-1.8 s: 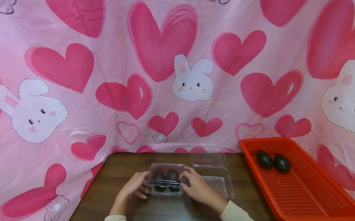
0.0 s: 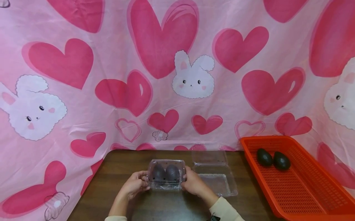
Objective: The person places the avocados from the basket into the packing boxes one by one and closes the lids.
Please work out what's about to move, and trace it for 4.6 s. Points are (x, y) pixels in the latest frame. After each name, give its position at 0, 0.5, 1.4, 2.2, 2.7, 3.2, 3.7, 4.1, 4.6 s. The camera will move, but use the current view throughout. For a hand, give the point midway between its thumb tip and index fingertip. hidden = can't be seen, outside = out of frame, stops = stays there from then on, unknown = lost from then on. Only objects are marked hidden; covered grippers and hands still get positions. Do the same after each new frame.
clear plastic clamshell box with two avocados: (166, 174) (166, 174) (166, 168) (164, 164) stops
left hand: (148, 181) (148, 182) (148, 175) (147, 169) (147, 160) (165, 159) (179, 165) (189, 172) (193, 175)
right hand: (182, 178) (183, 177) (181, 173) (179, 168) (184, 165) (199, 165) (213, 162) (228, 155) (246, 140)

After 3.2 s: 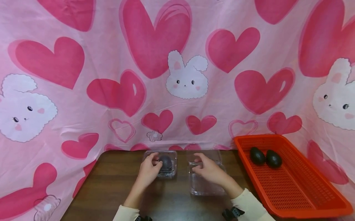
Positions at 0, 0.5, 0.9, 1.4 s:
left hand: (160, 159) (174, 165) (184, 172) (188, 175)
right hand: (194, 164) (208, 162) (221, 154) (239, 139)

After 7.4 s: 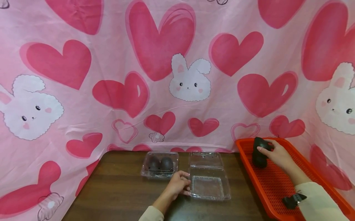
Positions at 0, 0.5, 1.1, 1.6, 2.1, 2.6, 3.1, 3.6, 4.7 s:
dark green avocado: (262, 148) (250, 150) (229, 155) (217, 166) (208, 173) (204, 178) (201, 181) stops
right hand: (263, 144) (251, 147) (229, 153) (215, 163) (208, 172) (203, 178) (201, 180) (200, 180) (213, 171)

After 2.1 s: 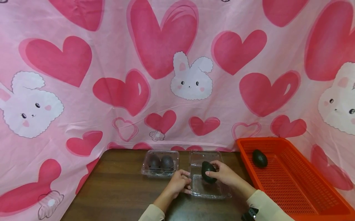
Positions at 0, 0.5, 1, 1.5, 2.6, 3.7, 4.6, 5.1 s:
dark green avocado: (209, 173) (204, 178) (201, 181) stops
right hand: (208, 171) (204, 177) (202, 179) (201, 179) (213, 170) (241, 145) (258, 145) (260, 149)

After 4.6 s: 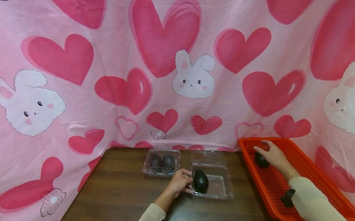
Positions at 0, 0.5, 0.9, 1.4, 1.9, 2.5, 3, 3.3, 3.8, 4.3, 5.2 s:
dark green avocado: (261, 159) (261, 159) (261, 158) (261, 157) (262, 157) (264, 155) (264, 149) (262, 147) (255, 146) (245, 151) (225, 166)
right hand: (261, 145) (263, 149) (263, 154) (262, 156) (261, 156) (265, 152) (265, 146) (262, 144) (255, 143) (244, 148) (224, 166)

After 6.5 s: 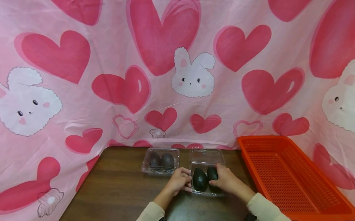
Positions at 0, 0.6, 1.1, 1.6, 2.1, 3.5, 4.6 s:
right hand: (213, 178) (212, 180) (214, 175) (219, 161) (223, 154) (223, 155) (225, 145)

